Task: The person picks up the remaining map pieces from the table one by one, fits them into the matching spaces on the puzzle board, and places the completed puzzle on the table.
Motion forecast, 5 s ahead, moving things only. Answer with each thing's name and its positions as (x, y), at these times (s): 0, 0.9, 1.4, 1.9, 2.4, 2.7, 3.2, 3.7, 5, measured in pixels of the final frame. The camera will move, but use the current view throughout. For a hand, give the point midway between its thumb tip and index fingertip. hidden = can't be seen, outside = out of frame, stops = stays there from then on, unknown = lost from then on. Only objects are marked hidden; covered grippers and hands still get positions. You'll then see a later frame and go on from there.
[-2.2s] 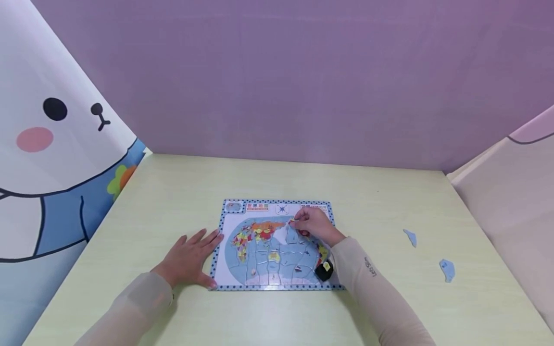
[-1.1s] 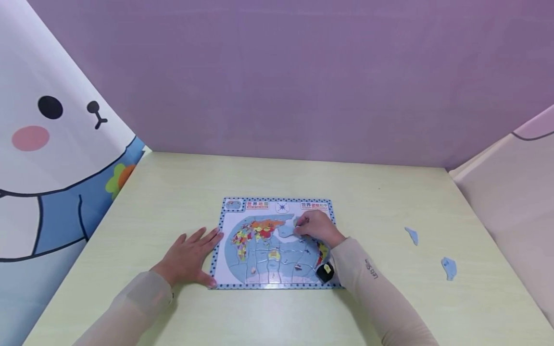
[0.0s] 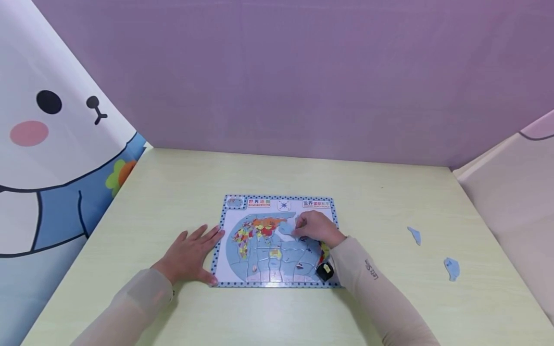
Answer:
elongated blue puzzle piece with red mark: (287, 229) (283, 231) (309, 214) (333, 223) (332, 233) (330, 235) (330, 236) (333, 232) (340, 235)
right hand: (292, 233) (283, 232) (310, 219) (334, 223) (333, 232) (330, 235) (326, 233) (329, 224) (342, 231)

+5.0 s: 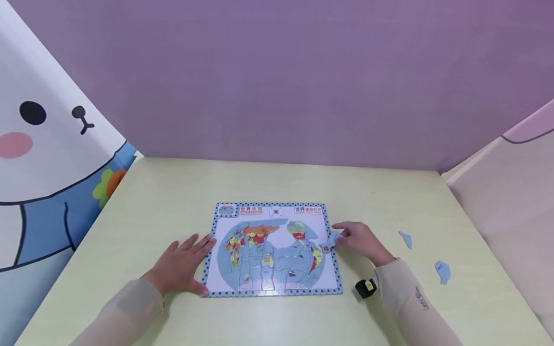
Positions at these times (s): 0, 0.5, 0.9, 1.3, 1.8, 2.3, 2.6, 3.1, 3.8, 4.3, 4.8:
elongated blue puzzle piece with red mark: (332, 240) (335, 247) (327, 242) (323, 240) (319, 239) (352, 241) (358, 246) (359, 249) stops
right hand: (333, 236) (337, 247) (330, 241) (325, 238) (323, 238) (355, 243) (364, 250) (367, 252) (411, 258) (442, 269) unknown

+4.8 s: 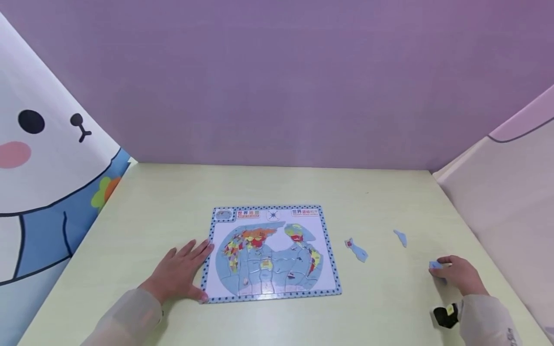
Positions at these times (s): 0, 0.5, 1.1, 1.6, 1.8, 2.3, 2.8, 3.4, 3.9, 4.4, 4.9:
rounded blue puzzle piece: (429, 260) (422, 254) (348, 233) (310, 235) (296, 233) (281, 234) (277, 239) (275, 239) (278, 240) (279, 238) (285, 233)

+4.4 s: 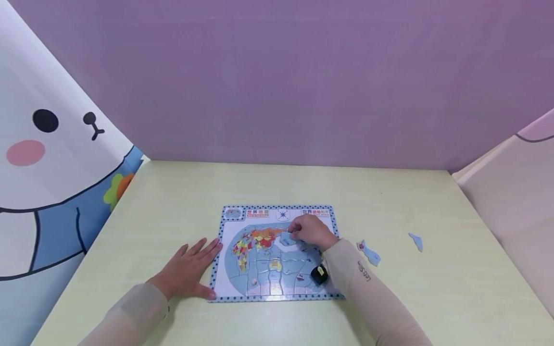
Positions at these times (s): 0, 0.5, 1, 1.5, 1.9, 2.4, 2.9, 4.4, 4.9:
right hand: (287, 236) (291, 230) (296, 230) (299, 239) (296, 239) (291, 241) (287, 247) (331, 247) (370, 252)

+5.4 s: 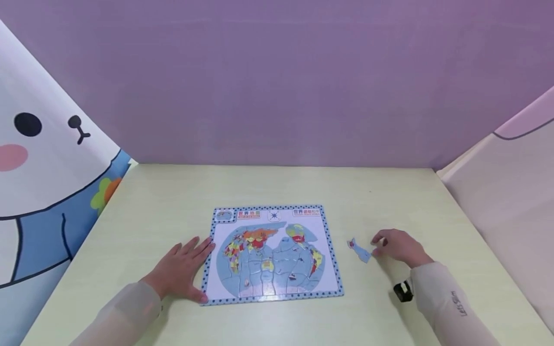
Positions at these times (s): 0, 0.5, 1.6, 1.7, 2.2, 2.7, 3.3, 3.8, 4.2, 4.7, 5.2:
small triangular blue puzzle piece: (405, 236) (405, 236) (405, 234) (404, 234) (403, 235) (402, 235) (400, 235) (390, 244) (382, 247) (364, 242) (343, 240)
right hand: (373, 249) (414, 236) (407, 237) (406, 237) (406, 238) (405, 239) (404, 239) (395, 248) (387, 250) (368, 245) (346, 242)

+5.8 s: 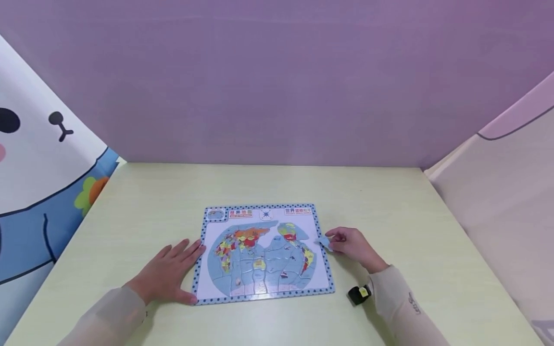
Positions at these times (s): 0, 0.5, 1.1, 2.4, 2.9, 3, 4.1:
small triangular blue puzzle piece: (324, 241) (317, 238) (313, 238) (310, 241) stops
right hand: (326, 241) (320, 239) (315, 237) (312, 242) stops

